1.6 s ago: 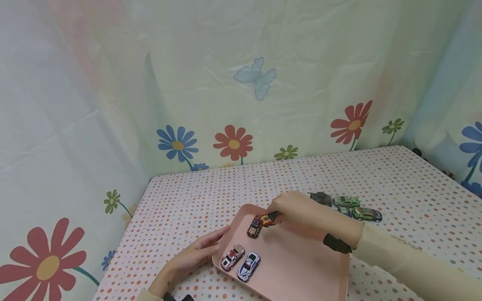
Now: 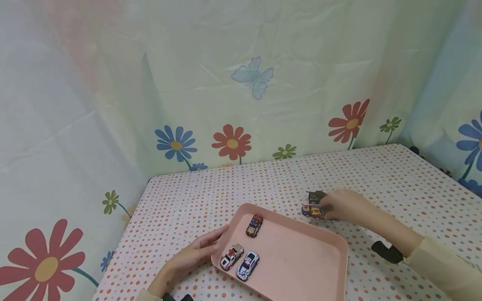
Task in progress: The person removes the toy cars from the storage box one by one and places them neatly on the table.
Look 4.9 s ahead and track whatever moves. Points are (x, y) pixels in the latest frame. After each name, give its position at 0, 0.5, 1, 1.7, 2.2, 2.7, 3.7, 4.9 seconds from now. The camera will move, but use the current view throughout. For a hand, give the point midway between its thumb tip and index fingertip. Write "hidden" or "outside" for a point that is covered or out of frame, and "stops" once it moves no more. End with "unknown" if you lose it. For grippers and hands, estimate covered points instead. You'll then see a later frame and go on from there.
orange and red toy car: (322, 212) (324, 221) stops
right hand: (332, 216) (334, 222) (334, 225) (331, 223) (303, 204) (283, 203) (261, 224) (265, 223)

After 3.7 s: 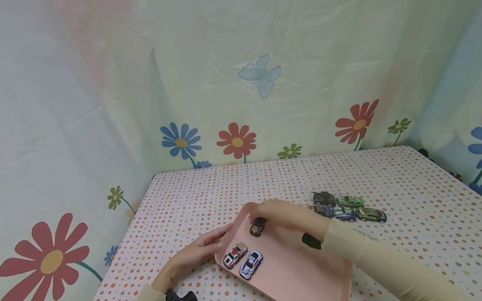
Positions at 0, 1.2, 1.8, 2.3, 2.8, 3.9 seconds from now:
black and red toy car: (258, 225) (256, 220) (272, 187) (286, 184) (291, 191) (293, 196)
right hand: (265, 224) (269, 222) (282, 193) (297, 190) (302, 195) (304, 199)

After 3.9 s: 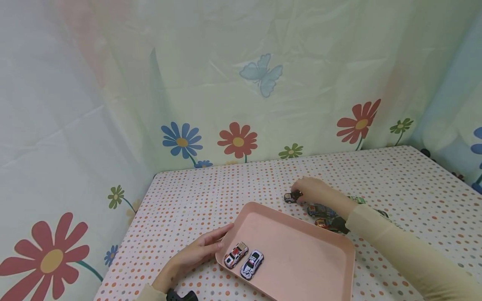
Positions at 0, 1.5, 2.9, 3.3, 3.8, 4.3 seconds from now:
white and blue toy car: (252, 264) (252, 264) (251, 265) (251, 266) (250, 263) (254, 247)
right hand: (305, 199) (263, 243) (267, 263) (266, 264) (264, 263) (267, 247)

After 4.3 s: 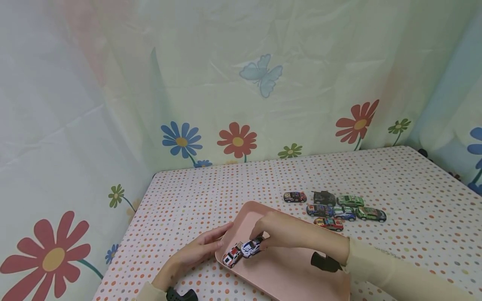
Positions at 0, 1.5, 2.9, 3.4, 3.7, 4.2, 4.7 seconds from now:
white and blue toy car: (253, 246) (291, 203) (294, 209) stops
right hand: (266, 246) (303, 204) (292, 197) (267, 209) (256, 224) (245, 250) (247, 252)

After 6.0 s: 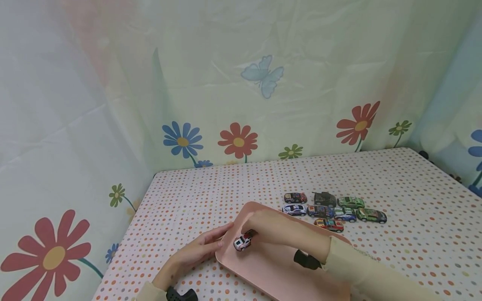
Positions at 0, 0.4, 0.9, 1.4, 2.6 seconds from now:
white and red toy car: (245, 240) (260, 225) (279, 215) (296, 210) hidden
right hand: (260, 242) (273, 227) (292, 219) (309, 212) unknown

